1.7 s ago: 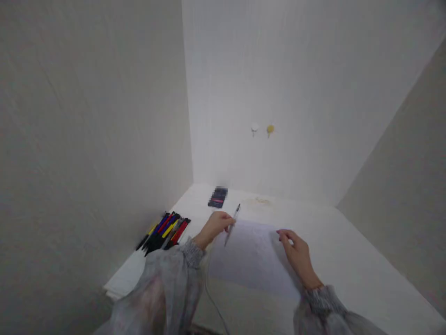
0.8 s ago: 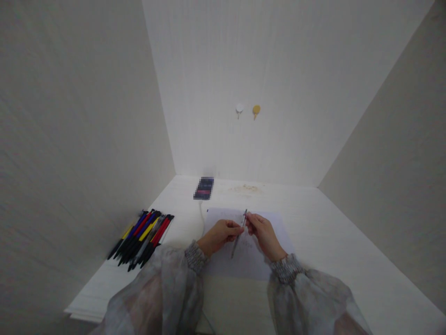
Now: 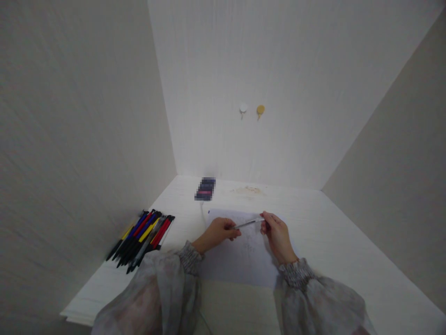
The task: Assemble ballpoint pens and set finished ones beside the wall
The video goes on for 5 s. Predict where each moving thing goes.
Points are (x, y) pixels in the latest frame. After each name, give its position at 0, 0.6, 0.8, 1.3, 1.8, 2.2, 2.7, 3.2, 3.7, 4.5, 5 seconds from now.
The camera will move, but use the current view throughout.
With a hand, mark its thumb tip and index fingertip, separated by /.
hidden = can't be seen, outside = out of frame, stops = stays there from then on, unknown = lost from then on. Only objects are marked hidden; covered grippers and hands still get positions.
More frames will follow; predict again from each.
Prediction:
clear pen barrel with clip: (255, 221) (255, 219) (253, 219) (253, 223) (253, 228) (254, 228) (261, 221) (265, 220) (264, 222) (270, 232) (273, 231)
clear pen tip section: (234, 228) (228, 218) (227, 216) (228, 219) (228, 220) (228, 219) (220, 215) (223, 218) (222, 219) (215, 238) (215, 238)
black ink refill: (244, 224) (240, 218) (238, 217) (239, 221) (239, 223) (239, 223) (232, 216) (231, 229) (232, 233) (228, 235) (228, 235)
left hand: (241, 234)/(238, 234) (231, 215)/(230, 220) (229, 211)/(229, 220) (231, 215)/(230, 219) (231, 217)/(230, 220) (230, 216)/(230, 218) (223, 209)/(221, 214) (227, 213)/(224, 218) (227, 213)/(220, 211) (216, 205)/(212, 205) (220, 228)/(216, 227)
right hand: (265, 213)/(261, 217) (261, 218)/(259, 218) (258, 221)/(256, 219) (256, 220)/(255, 221) (254, 223)/(254, 228) (253, 225)/(254, 230) (262, 223)/(262, 223) (267, 223)/(266, 216) (265, 222)/(263, 216) (267, 232)/(267, 226) (272, 233)/(271, 227)

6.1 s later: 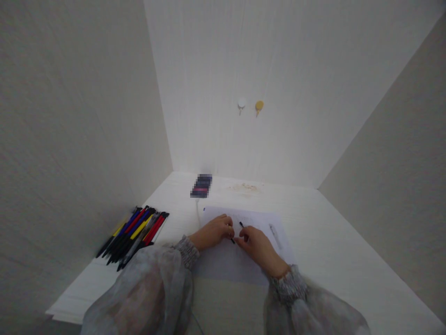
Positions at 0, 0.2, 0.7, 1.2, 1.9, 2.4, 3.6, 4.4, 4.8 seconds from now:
black ink refill: (232, 239) (230, 234) (230, 236) (241, 232) (233, 235) stops
black pen push button: (242, 224) (242, 224) (242, 224) (242, 224) (242, 224) (242, 224) (249, 227) stops
left hand: (232, 236)/(234, 238) (225, 229)/(228, 226) (223, 228)/(222, 227) (226, 229)/(225, 234) (219, 219)/(220, 218) (216, 215)/(213, 215) (215, 221)/(212, 217) (225, 227)/(222, 230) (229, 225)/(224, 227)
right hand: (238, 237)/(241, 237) (237, 243)/(238, 242) (243, 245)/(242, 245) (250, 245)/(250, 246) (248, 225)/(249, 222) (254, 230)/(254, 233) (254, 229)/(251, 231) (266, 235)/(264, 236) (258, 229)/(260, 230)

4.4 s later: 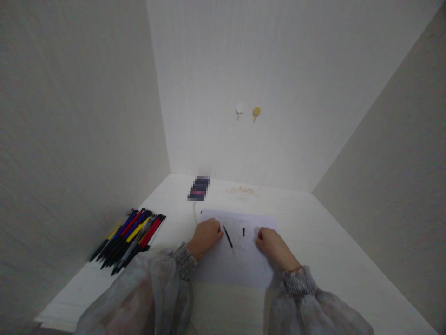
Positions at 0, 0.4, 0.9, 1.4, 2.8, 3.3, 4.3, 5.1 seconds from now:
black ink refill: (229, 238) (229, 238) hidden hidden (230, 236) (231, 235) (233, 221) (228, 227)
left hand: (221, 230)/(218, 233) (225, 229)/(221, 230) (234, 245)/(229, 238) (234, 242)/(230, 238) (226, 230)/(218, 229) (224, 232)/(221, 233) (217, 208)/(218, 207) (220, 210)/(221, 211)
right hand: (261, 239)/(259, 240) (253, 232)/(256, 233) (246, 235)/(245, 235) (259, 230)/(259, 232) (235, 236)/(236, 236) (236, 242)/(237, 241) (234, 233)/(232, 233) (231, 237)/(229, 239)

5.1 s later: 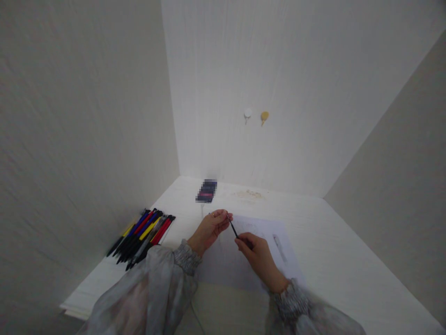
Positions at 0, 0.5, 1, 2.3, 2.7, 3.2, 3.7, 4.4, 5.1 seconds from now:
clear pen tip section: (220, 243) (220, 243) (220, 243) (223, 210) (224, 210) (234, 225) (233, 237) (233, 231) (227, 226)
black ink refill: (234, 230) (237, 232) (240, 227) (234, 230) (235, 229) (242, 230) (240, 239) (237, 225) (229, 219)
left hand: (226, 213)/(228, 213) (234, 219)/(235, 221) (230, 214)/(231, 218) (222, 207)/(225, 213) (223, 207)/(225, 212) (236, 223)/(235, 225) (238, 245)/(237, 238) (239, 236)/(235, 231) (232, 231)/(233, 228)
right hand: (237, 240)/(235, 243) (238, 239)/(236, 241) (239, 238)/(240, 242) (237, 241)/(236, 246) (240, 239)/(238, 242) (244, 234)/(246, 230) (243, 239)/(248, 241) (262, 233)/(260, 237) (263, 235)/(260, 234)

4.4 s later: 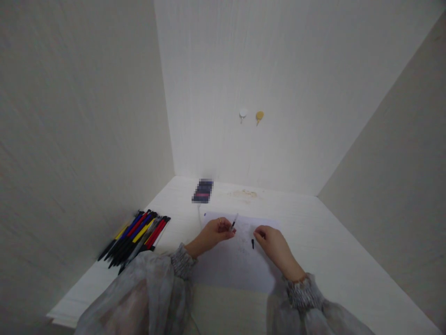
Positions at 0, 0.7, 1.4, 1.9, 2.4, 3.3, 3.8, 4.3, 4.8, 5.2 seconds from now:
black ink refill: (233, 224) (226, 219) (227, 223) (224, 222) (226, 227) stops
black pen push button: (253, 244) (253, 244) (253, 242) (253, 241) (249, 230) (238, 231) stops
left hand: (236, 235)/(232, 231) (229, 231)/(230, 228) (238, 231)/(235, 232) (236, 228)/(234, 231) (239, 238)/(239, 236) (239, 237)/(238, 234) (240, 239)/(241, 236) (241, 240)/(243, 238) (240, 240)/(241, 234) (239, 238)/(241, 234)
right hand: (258, 232)/(257, 236) (259, 233)/(256, 232) (245, 232)/(244, 230) (255, 243)/(253, 242) (249, 230)/(249, 228) (245, 236)/(237, 232) (243, 236)/(239, 235) (244, 236)/(239, 235) (242, 236)/(240, 237) (255, 224)/(250, 226)

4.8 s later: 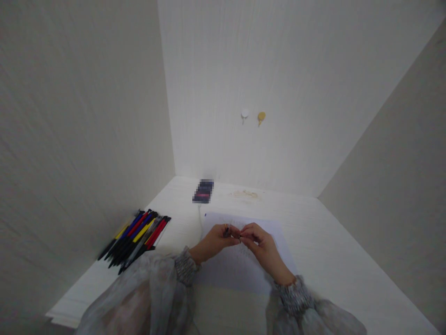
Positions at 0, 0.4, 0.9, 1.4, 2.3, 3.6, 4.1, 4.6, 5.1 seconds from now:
clear pen barrel with clip: hidden hidden (272, 239) (250, 237) (243, 237) (239, 234) (238, 236) (239, 239) (251, 227)
clear pen tip section: (225, 234) (224, 233) (222, 230) (218, 226) (218, 226) (216, 225) (219, 227) (219, 225) (221, 223)
black ink refill: (227, 230) (226, 229) (224, 224) (219, 220) (218, 220) (216, 219) (219, 223) (220, 220) (226, 220)
black pen push button: (239, 234) (240, 234) (236, 228) (232, 221) (232, 222) (232, 222) (236, 226) (245, 230) (254, 233)
left hand: (241, 242)/(242, 235) (240, 239)/(242, 236) (238, 232)/(238, 231) (234, 225)/(234, 224) (235, 227)/(233, 225) (234, 226)/(233, 224) (237, 231)/(237, 228) (234, 223)/(238, 219) (230, 222)/(228, 222)
right hand: (243, 238)/(241, 239) (256, 226)/(251, 227) (275, 245)/(276, 244) (250, 239)/(252, 239) (241, 246)/(241, 242) (245, 236)/(242, 233) (240, 243)/(238, 238) (239, 242)/(239, 238) (250, 229)/(248, 225)

